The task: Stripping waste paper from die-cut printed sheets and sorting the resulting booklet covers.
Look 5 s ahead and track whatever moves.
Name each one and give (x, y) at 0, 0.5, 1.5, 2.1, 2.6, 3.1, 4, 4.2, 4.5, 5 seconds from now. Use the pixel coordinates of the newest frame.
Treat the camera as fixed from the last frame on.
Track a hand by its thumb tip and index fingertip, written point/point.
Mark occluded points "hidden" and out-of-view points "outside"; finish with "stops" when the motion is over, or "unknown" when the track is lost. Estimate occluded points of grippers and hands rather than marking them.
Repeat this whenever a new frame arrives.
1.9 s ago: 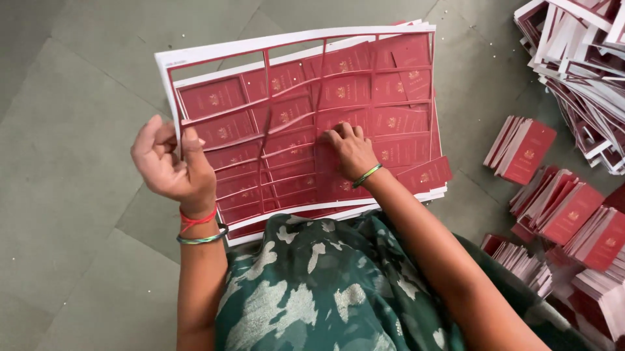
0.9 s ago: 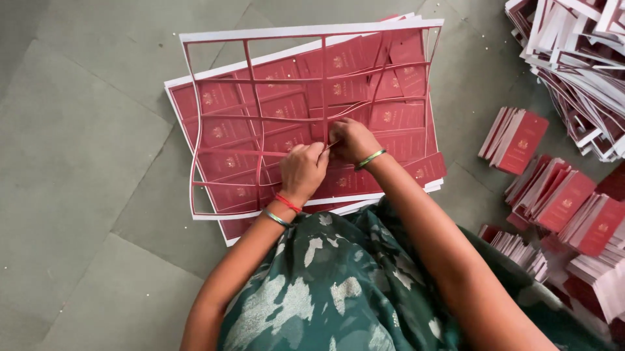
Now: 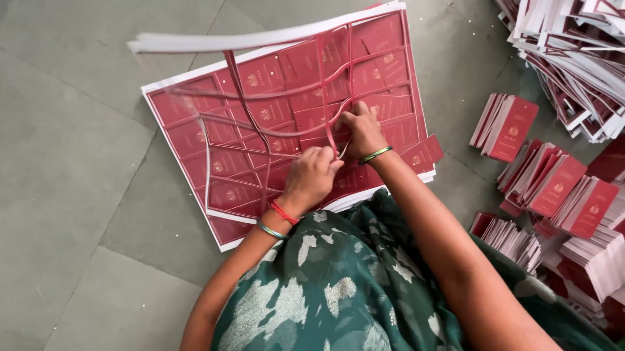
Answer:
die-cut waste paper grid: (291, 115) (299, 122) (299, 119) (296, 122) (294, 120) (302, 116) stops
bunch of red booklet covers: (350, 141) (371, 145) (383, 146) (383, 145) (407, 177) (385, 170) (390, 174) (424, 187) (428, 145) (378, 149)
left hand: (338, 158)/(326, 157) (327, 147)/(316, 154) (326, 148)/(313, 153) (322, 148)/(310, 152) (322, 149)/(310, 152) (330, 149)/(319, 150) (323, 144)/(313, 145) (325, 146)/(315, 137) (330, 154)/(322, 154) (328, 154)/(318, 155)
right hand: (344, 143)/(341, 125) (370, 158)/(368, 125) (396, 153)/(387, 129) (406, 149)/(390, 141) (412, 176)/(407, 170) (395, 172)/(381, 158) (405, 183)/(399, 176) (423, 189)/(418, 177) (433, 159)/(423, 144) (391, 160)/(385, 153)

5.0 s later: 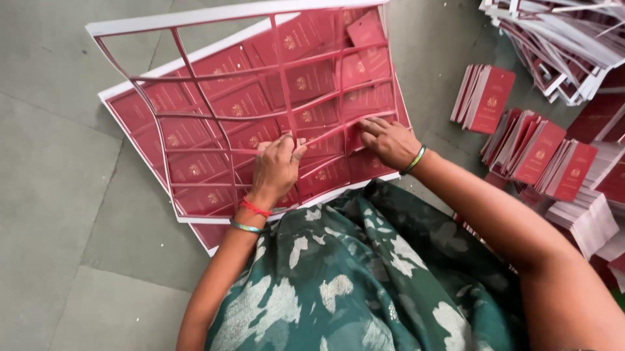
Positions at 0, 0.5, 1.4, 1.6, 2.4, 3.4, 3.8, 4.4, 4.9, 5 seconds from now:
die-cut waste paper grid: (273, 113) (274, 114) (264, 108) (263, 107) (263, 106) (286, 101) (292, 96) (307, 102) (372, 96) (431, 134)
bunch of red booklet covers: (359, 137) (361, 144) (362, 158) (361, 154) (361, 154) (361, 153) (371, 153) (405, 174) (525, 88) (480, 93)
left hand: (305, 147)/(296, 149) (309, 150)/(302, 147) (297, 139)/(290, 140) (298, 140)/(292, 138) (294, 136)/(285, 141) (349, 170)/(331, 168) (362, 182)/(354, 175) (332, 127)/(333, 124) (369, 86)/(363, 102) (372, 105)/(362, 117)
right hand: (374, 146)/(367, 140) (370, 143)/(363, 139) (373, 176)/(371, 169) (374, 169)/(374, 163) (369, 165)/(366, 154) (370, 161)/(362, 152) (367, 165)/(365, 155) (416, 183)/(391, 177) (523, 95)/(530, 76) (487, 92)/(485, 62)

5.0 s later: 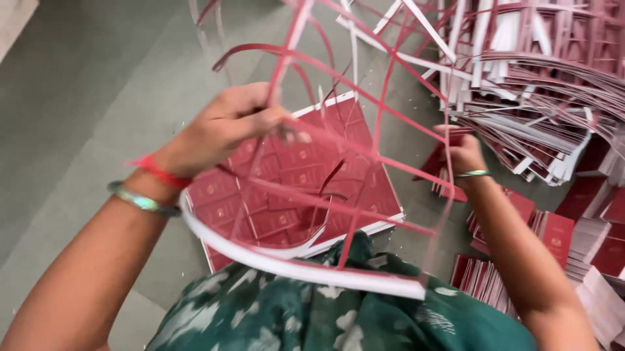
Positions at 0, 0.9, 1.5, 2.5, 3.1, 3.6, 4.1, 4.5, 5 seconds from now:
die-cut waste paper grid: (322, 137) (325, 164) (360, 85) (358, 145) (397, 77) (448, 49) stops
bunch of red booklet covers: (441, 156) (336, 132) (361, 165) (365, 196) (357, 206) (351, 208) (352, 184) (343, 171) (352, 149)
red cover with white strip: hidden hidden hidden hidden (333, 193) (322, 193) (334, 164) (287, 166) (300, 179)
left hand: (278, 113)/(284, 125) (223, 97)/(235, 109) (168, 22)/(182, 52) (194, 41)/(207, 66) outside (475, 8)/outside (334, 163)/(343, 165) (277, 160)/(290, 149) (309, 178)/(316, 172)
right hand: (446, 155)/(441, 133) (331, 143)/(333, 137) (355, 159)/(353, 153) (361, 189)/(357, 181) (358, 197)/(354, 196) (350, 196)/(344, 191) (358, 179)/(351, 169) (350, 168)/(345, 158) (362, 146)/(359, 138)

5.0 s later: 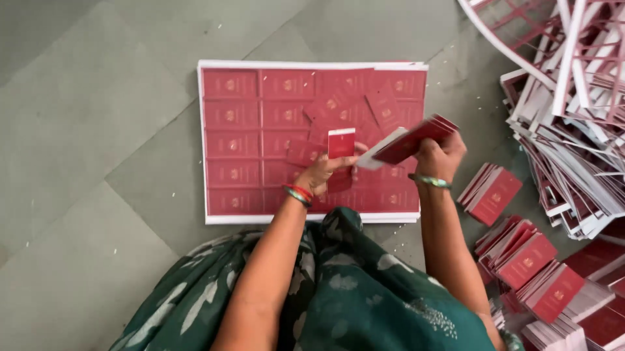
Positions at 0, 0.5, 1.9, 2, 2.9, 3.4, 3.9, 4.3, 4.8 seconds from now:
bunch of red booklet covers: (412, 141) (330, 151) (305, 177) (305, 177) (279, 195) (259, 184) (292, 167) (254, 161) (285, 173)
red cover with white strip: (341, 156) (329, 149) hidden hidden hidden hidden hidden hidden hidden
red booklet cover: (385, 107) (385, 107) (329, 110) (325, 119) (303, 169) (300, 174) (287, 165) hidden hidden
red booklet cover: hidden hidden hidden hidden hidden hidden hidden (318, 180) (315, 164)
left hand: (352, 159)/(360, 153) (329, 141)/(350, 127) (304, 161)/(321, 153) (304, 161)/(320, 154) (284, 181)/(297, 181) (266, 173)/(278, 170) (281, 156)/(301, 141) (242, 149)/(261, 133) (264, 163)/(283, 138)
right hand: (424, 141)/(426, 131) (371, 191)/(380, 188) (340, 112)/(326, 101) (341, 110)/(331, 102) (322, 184)/(325, 148) (319, 188)/(320, 157) (306, 179)/(302, 149) (336, 189)/(330, 158) (327, 171)/(330, 156)

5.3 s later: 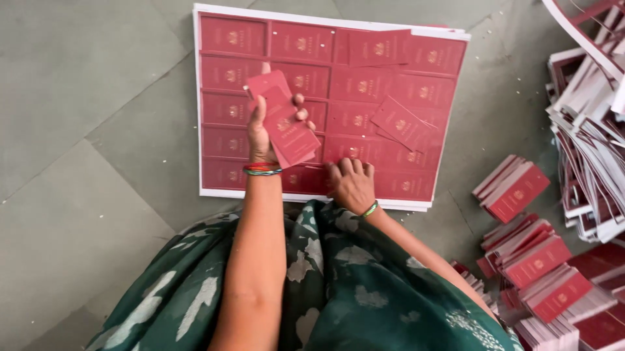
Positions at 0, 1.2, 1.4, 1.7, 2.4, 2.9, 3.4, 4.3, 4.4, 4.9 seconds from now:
bunch of red booklet covers: (283, 119) (319, 143) (325, 146) (330, 141) (327, 147) (326, 134) (332, 132) (434, 167) (479, 188) (487, 163)
red booklet cover: (400, 124) (393, 120) (396, 116) (343, 141) hidden hidden hidden hidden hidden hidden
red booklet cover: (379, 48) (379, 48) (379, 48) (379, 48) (374, 37) (368, 65) (350, 133) hidden hidden hidden
left hand: (258, 99)/(271, 69) (317, 113)/(327, 90) (322, 113)/(334, 98) (326, 110)/(340, 88) (317, 108)/(330, 97) (296, 93)/(323, 88) (334, 101)/(336, 84) (470, 165)/(470, 128) (464, 155)/(462, 123) (294, 74)/(282, 61)
right hand: (330, 180)/(330, 160) (395, 143)/(412, 115) (400, 131)/(407, 112) (363, 126)/(361, 110) (376, 62)/(381, 20) (389, 80)/(395, 64) (405, 146)/(402, 135) (458, 198)/(474, 182) (487, 202)/(506, 200) (464, 177)/(501, 186)

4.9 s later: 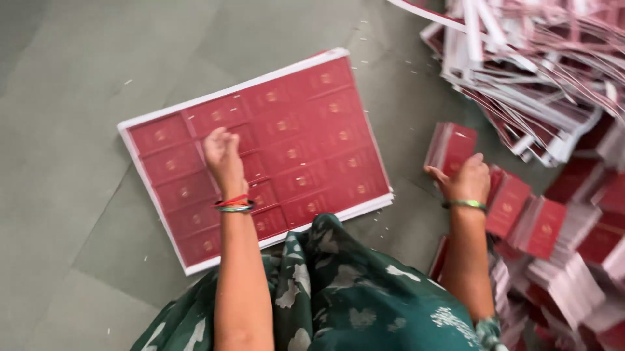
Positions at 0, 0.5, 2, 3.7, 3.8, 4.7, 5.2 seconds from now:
stack of red printed sheets: (262, 158) (277, 152) (270, 159) (263, 193) stops
bunch of red booklet covers: (457, 151) (472, 175) (472, 175) (472, 175) (472, 175) hidden hidden
left hand: (236, 136)/(225, 129) (180, 182)/(167, 177) (202, 194)/(176, 196) outside outside (202, 178)/(210, 170) (186, 176)/(199, 170)
right hand: (424, 174)/(463, 171) (366, 152)/(392, 150) (364, 164)/(388, 157) unknown

